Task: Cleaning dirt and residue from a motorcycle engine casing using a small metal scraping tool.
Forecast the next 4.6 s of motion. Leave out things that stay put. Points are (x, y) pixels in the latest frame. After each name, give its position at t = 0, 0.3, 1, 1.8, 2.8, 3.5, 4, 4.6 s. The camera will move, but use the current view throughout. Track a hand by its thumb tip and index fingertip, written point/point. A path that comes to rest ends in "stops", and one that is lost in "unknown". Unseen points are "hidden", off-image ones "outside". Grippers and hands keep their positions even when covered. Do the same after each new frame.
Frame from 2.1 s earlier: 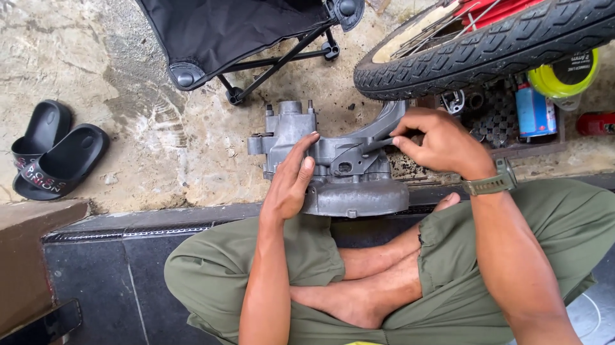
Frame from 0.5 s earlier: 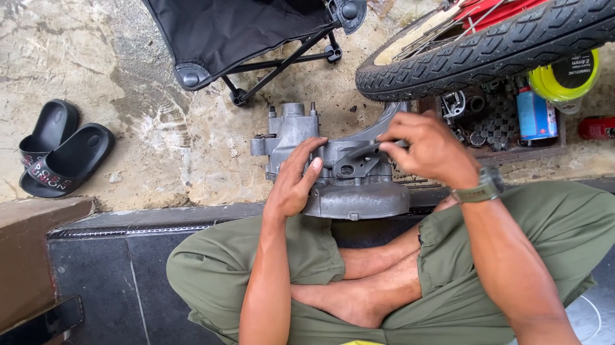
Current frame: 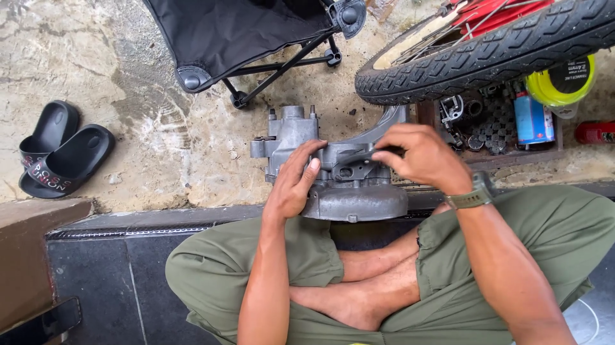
small black wire brush: (373, 153) (386, 145) (394, 142) (375, 152) (373, 152) (381, 146) (371, 152) (395, 141)
right hand: (376, 154)/(375, 152) (391, 141)/(391, 138) (400, 140)/(406, 137) (377, 151)/(380, 146) (378, 153)/(382, 147) (385, 147)/(391, 142) (377, 155)/(384, 146) (397, 137)/(407, 137)

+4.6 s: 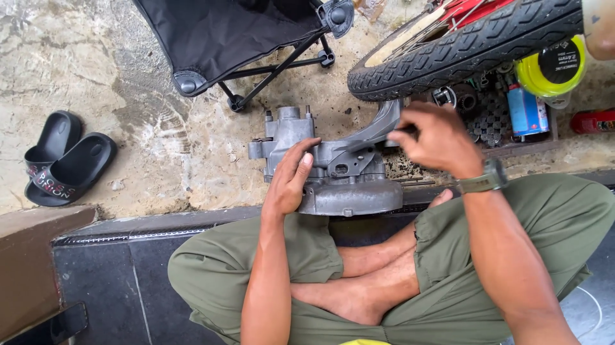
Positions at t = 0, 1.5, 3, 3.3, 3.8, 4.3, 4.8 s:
small black wire brush: (388, 137) (399, 128) (377, 149) (376, 150) (374, 145) (300, 141) (294, 133)
left hand: (306, 157)/(319, 139) (334, 170)/(340, 165) (333, 175)/(342, 167) (332, 176)/(341, 167) (333, 176)/(344, 164) (289, 128)/(317, 133) (307, 140)/(296, 150)
right hand: (390, 133)/(400, 132) (406, 125)/(409, 126) (382, 150)/(384, 153) (382, 150)/(383, 153) (382, 152)/(383, 149) (343, 154)/(335, 151) (352, 164)/(350, 166)

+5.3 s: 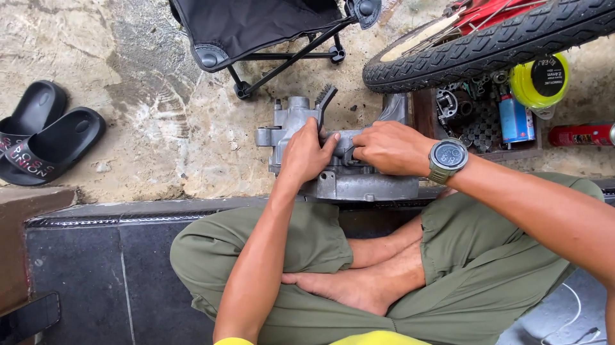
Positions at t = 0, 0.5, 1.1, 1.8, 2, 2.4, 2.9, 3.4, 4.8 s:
small black wire brush: (320, 121) (319, 122) (317, 123) (346, 120) (351, 125) (383, 127) (380, 130) (398, 135) (408, 122)
left hand: (337, 137)/(321, 140) (336, 141)/(321, 140) (336, 140)/(320, 139) (357, 125)/(364, 118) (363, 134)/(368, 124) (361, 148)/(363, 139) (345, 146)/(350, 136) (340, 137)/(338, 136) (340, 131)/(338, 136)
right hand: (362, 151)/(368, 156) (360, 158)/(370, 159) (365, 162)/(371, 161) (355, 153)/(352, 141) (359, 147)/(360, 141) (385, 146)/(391, 139) (389, 144)/(390, 138) (416, 138)/(409, 137) (431, 98)/(423, 115)

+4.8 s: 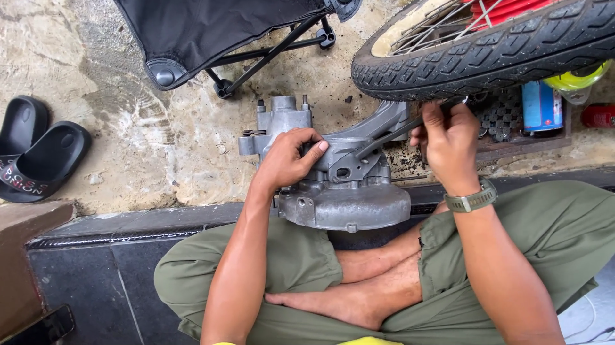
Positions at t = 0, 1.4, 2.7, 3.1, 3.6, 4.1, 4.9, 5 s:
small black wire brush: (404, 129) (390, 139) (395, 137) (396, 136) (393, 138) (385, 143) (385, 139) (392, 135)
right hand: (429, 103)/(422, 120) (411, 113)/(406, 122) (396, 119)/(406, 119) (402, 118)/(415, 116) (398, 118)/(410, 116) (385, 128)/(399, 123) (389, 122)/(402, 119) (400, 117)/(410, 118)

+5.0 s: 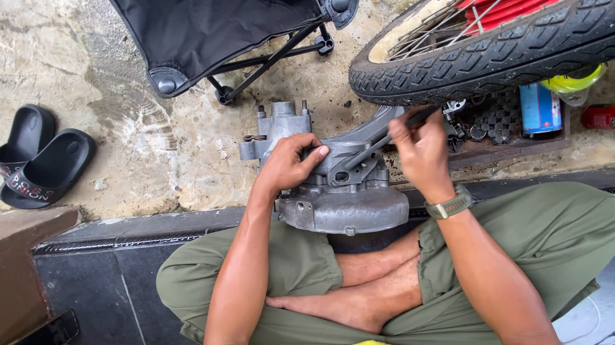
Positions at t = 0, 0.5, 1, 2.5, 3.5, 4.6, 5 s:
small black wire brush: (389, 138) (375, 145) (383, 143) (393, 137) (399, 133) (415, 127) (404, 137)
right hand: (396, 121)/(407, 121) (371, 135)/(386, 130) (384, 131)/(397, 131) (400, 117)/(406, 124) (410, 112)/(411, 115) (426, 105)/(428, 109) (408, 118)/(409, 125)

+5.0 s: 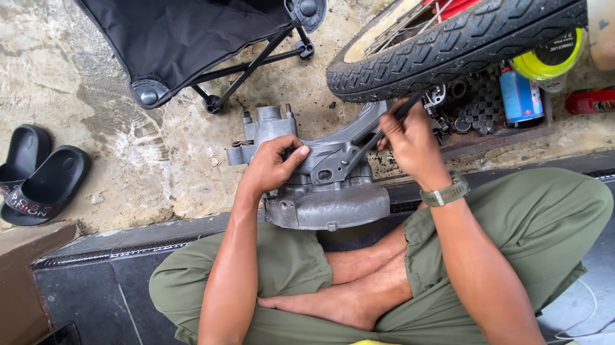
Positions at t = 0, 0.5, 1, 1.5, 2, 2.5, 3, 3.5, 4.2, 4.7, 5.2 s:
small black wire brush: (382, 132) (384, 133) (383, 139) (376, 143) (373, 144) (404, 124) (358, 147) (361, 143) (357, 145) (359, 144) (376, 130)
right hand: (385, 114)/(387, 120) (387, 116)/(392, 117) (383, 124)/(390, 125) (376, 128)/(383, 128) (374, 130)/(382, 129) (415, 105)/(416, 110) (356, 137)/(365, 134) (357, 134)/(366, 138) (353, 135)/(364, 141) (355, 135)/(364, 144) (379, 113)/(381, 126)

